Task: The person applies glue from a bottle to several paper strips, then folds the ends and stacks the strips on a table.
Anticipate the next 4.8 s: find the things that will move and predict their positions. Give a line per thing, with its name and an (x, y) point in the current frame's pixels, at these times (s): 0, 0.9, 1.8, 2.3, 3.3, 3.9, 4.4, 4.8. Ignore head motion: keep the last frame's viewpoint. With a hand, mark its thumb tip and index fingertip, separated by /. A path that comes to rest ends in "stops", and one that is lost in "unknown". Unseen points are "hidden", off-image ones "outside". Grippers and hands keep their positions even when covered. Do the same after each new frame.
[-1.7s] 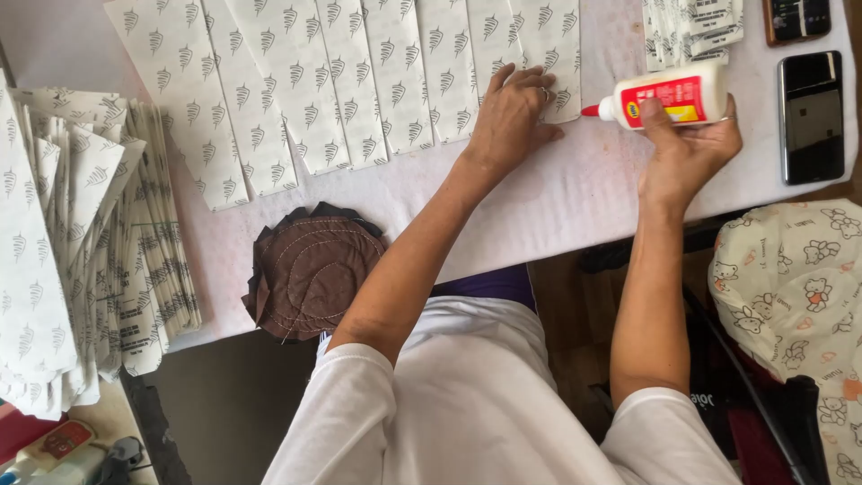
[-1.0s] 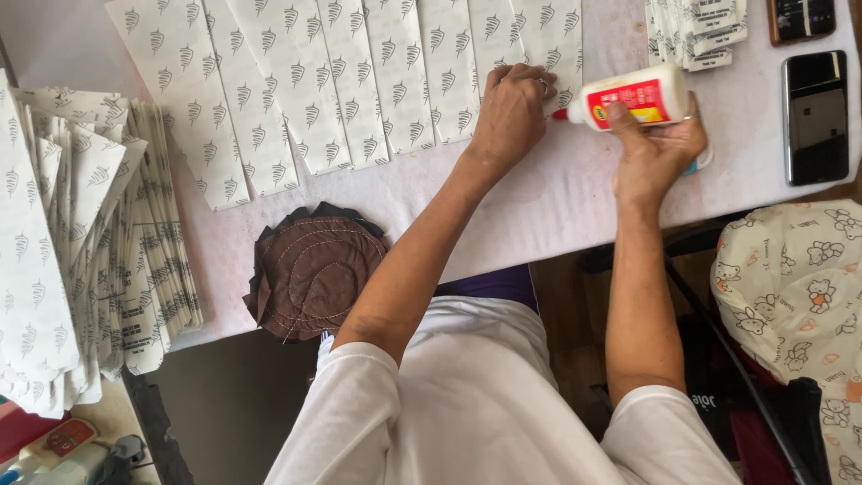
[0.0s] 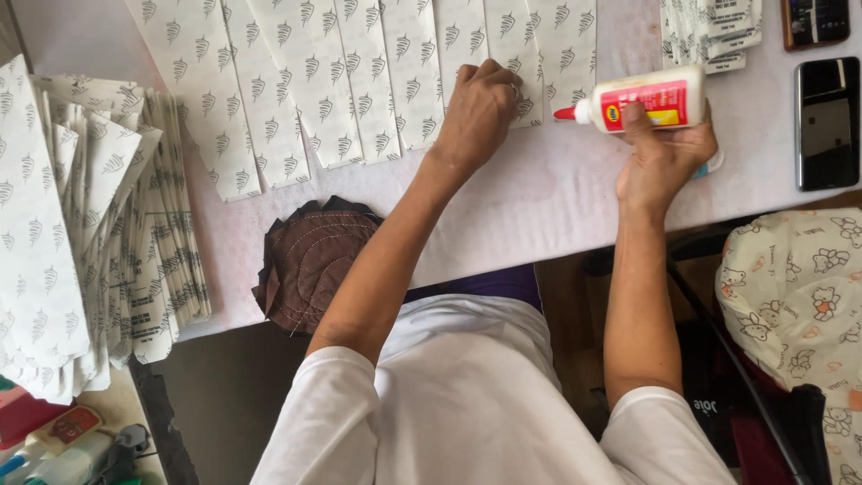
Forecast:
white glue bottle with red cap: (642, 104) (619, 103) (579, 98) (525, 105) (568, 102) (449, 113) (476, 113) (511, 107)
left hand: (504, 99)/(497, 119) (509, 115)/(514, 110) (469, 124)/(469, 113) (473, 145)/(465, 124) (428, 108)/(424, 116) (424, 163)/(416, 139) (418, 121)/(425, 120) (401, 128)/(421, 115)
right hand: (628, 104)/(659, 94) (599, 104)/(635, 95) (565, 99)/(595, 85) (505, 114)/(535, 93) (555, 103)/(582, 92) (431, 124)/(455, 110) (458, 121)/(485, 103) (494, 110)/(524, 99)

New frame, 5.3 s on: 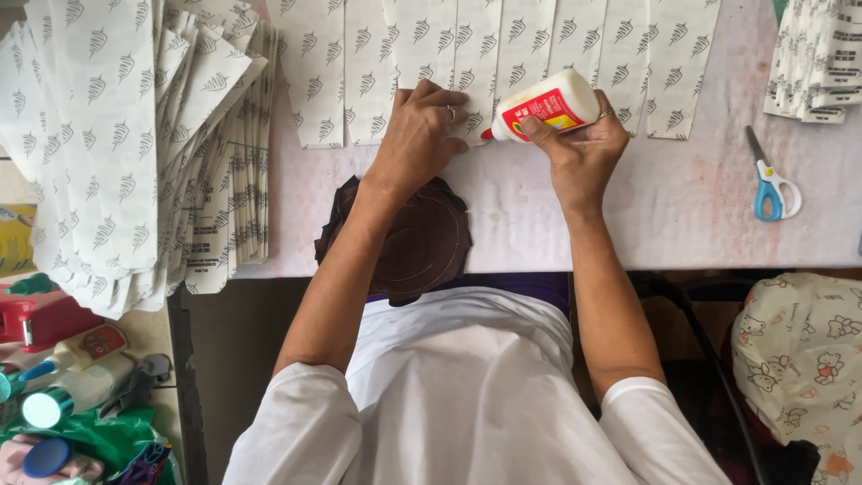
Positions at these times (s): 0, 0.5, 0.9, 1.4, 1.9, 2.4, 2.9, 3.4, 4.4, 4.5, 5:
white glue bottle with red cap: (541, 109) (542, 113) (524, 111) (563, 107) (496, 100) (496, 101) (448, 105) (500, 103) (503, 107) (496, 106) (494, 112)
left hand: (462, 152)/(458, 122) (463, 154)/(466, 121) (458, 119)/(468, 115) (418, 102)/(431, 97) (415, 144)/(414, 126) (418, 128)/(419, 127) (418, 153)/(422, 131) (419, 141)/(420, 120) (423, 137)/(418, 121) (424, 135)/(418, 120) (398, 124)/(416, 124)
right hand: (523, 117)/(553, 105) (526, 122)/(553, 105) (506, 120)/(534, 96) (548, 109)/(580, 102) (480, 105)/(507, 89) (479, 107)/(506, 90) (429, 116)/(453, 103) (484, 111)/(514, 93) (489, 114)/(516, 89) (481, 118)/(507, 94) (476, 123)/(506, 100)

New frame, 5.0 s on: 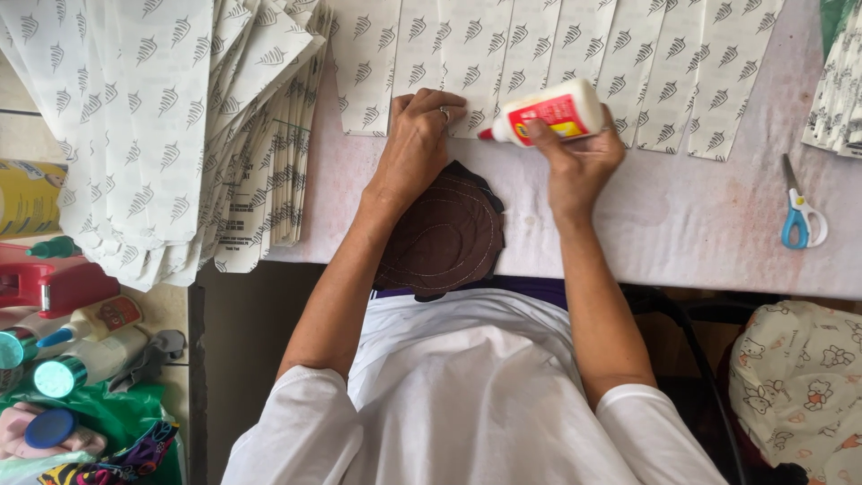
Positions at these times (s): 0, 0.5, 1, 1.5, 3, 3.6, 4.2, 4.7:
white glue bottle with red cap: (545, 116) (554, 106) (574, 107) (459, 106) (447, 107) (324, 110) (337, 111) (579, 128)
left hand: (443, 118)/(462, 120) (428, 120)/(481, 85) (435, 104)/(453, 69) (405, 143)/(405, 66) (353, 102)/(350, 45) (345, 141)/(324, 54) (345, 113)/(325, 55) (330, 123)/(350, 69)
right hand: (525, 125)/(559, 105) (556, 101)/(582, 86) (572, 104)/(598, 93) (466, 109)/(494, 92) (465, 104)/(488, 87) (360, 109)/(381, 86) (371, 111)/(393, 85) (595, 120)/(606, 115)

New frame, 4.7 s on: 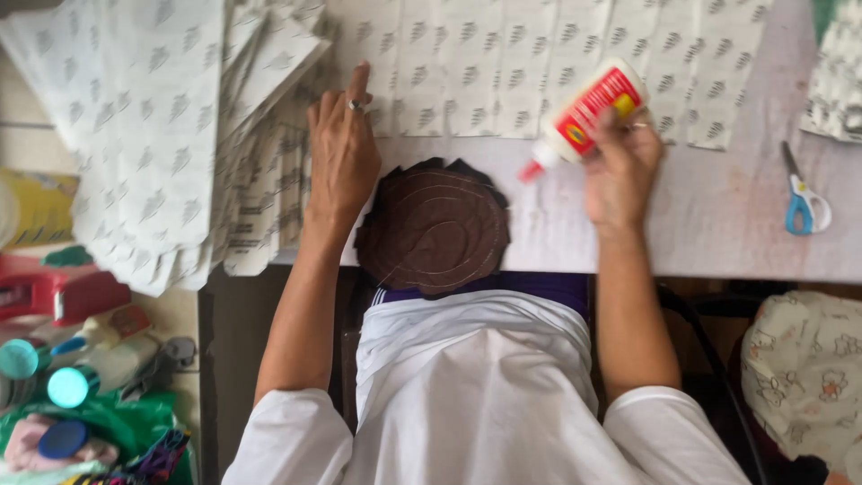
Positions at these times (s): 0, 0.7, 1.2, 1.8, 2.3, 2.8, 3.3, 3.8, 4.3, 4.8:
white glue bottle with red cap: (590, 116) (809, 238) stops
white leaf-print paper strip: (725, 70) (725, 70) (723, 80) (719, 88) (723, 91) (739, 91) (753, 93) stops
white leaf-print paper strip: (671, 65) (671, 65) (671, 65) (671, 65) (671, 65) (671, 65) (674, 82) stops
left hand: (342, 123)/(362, 70) (725, 149)/(716, 146) (693, 140)/(702, 131) (689, 122)/(682, 135) (665, 136)/(699, 123) (699, 136)/(723, 119) (639, 141)/(650, 133) (641, 130)/(642, 137) (631, 134)/(648, 121) (650, 139)/(648, 116)
right hand: (602, 114)/(612, 109) (781, 173)/(793, 154) (746, 147)/(744, 145) (731, 137)/(748, 141) (728, 145)/(753, 127) (743, 138)/(755, 121) (688, 142)/(694, 133) (694, 136)/(692, 133) (676, 130)/(710, 127) (686, 133)/(708, 128)

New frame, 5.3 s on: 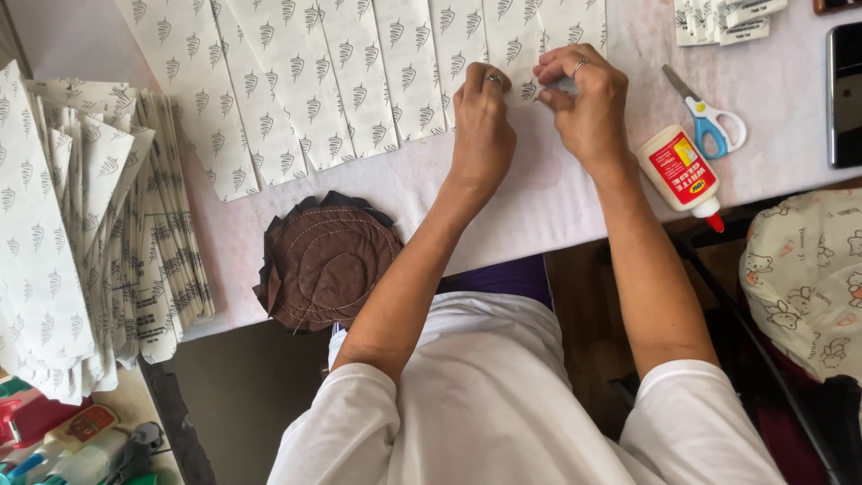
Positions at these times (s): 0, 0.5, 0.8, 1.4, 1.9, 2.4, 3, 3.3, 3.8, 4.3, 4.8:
white leaf-print paper strip: (459, 35) (454, 51) (453, 53) (456, 54) (458, 49) (455, 46) (451, 52) stops
left hand: (478, 127)/(507, 90) (449, 126)/(451, 112) (454, 127)/(447, 126) (456, 116)/(448, 126) (444, 121)/(442, 102) (466, 116)/(442, 98) (402, 142)/(400, 129) (399, 137)/(399, 135) (392, 132)/(411, 126) (399, 123)/(402, 136) (384, 138)/(383, 117)
right hand: (542, 93)/(543, 83) (482, 117)/(479, 108) (483, 122)/(483, 109) (488, 104)/(488, 117) (461, 116)/(488, 93) (484, 108)/(485, 93) (435, 132)/(425, 116) (439, 130)/(437, 122) (434, 128)/(431, 121) (429, 119)/(437, 123) (436, 123)/(432, 107)

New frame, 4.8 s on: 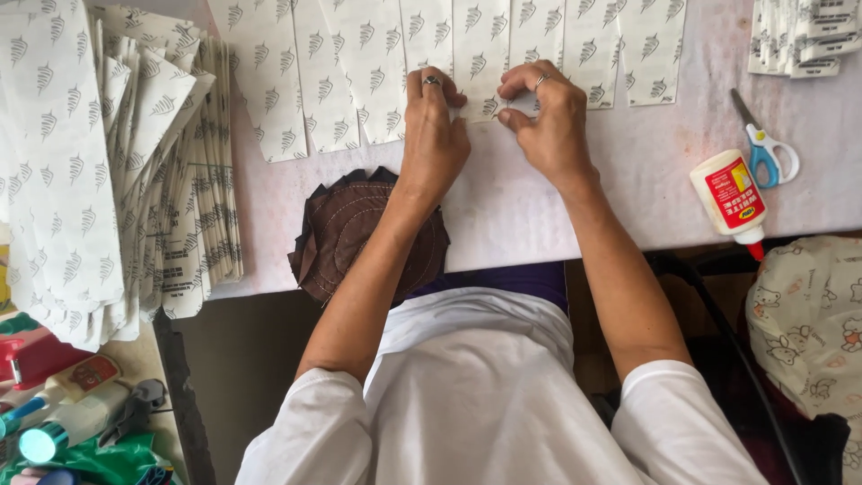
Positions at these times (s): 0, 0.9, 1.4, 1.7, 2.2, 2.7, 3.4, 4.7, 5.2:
white leaf-print paper strip: (427, 38) (427, 38) (424, 63) (424, 63) (424, 64) (425, 62) (421, 63) (417, 43) (417, 43)
left hand: (445, 122)/(452, 99) (431, 134)/(429, 115) (409, 129)/(406, 119) (417, 132)/(408, 138) (407, 120)/(409, 132) (398, 110)/(406, 111) (403, 125)/(412, 109) (359, 129)/(363, 135) (389, 126)/(361, 119)
right hand: (500, 114)/(504, 97) (487, 109)/(480, 89) (445, 132)/(446, 118) (448, 130)/(446, 120) (443, 116)/(449, 121) (446, 116)/(447, 111) (454, 120)/(444, 108) (390, 123)/(397, 125) (394, 126)/(396, 113)

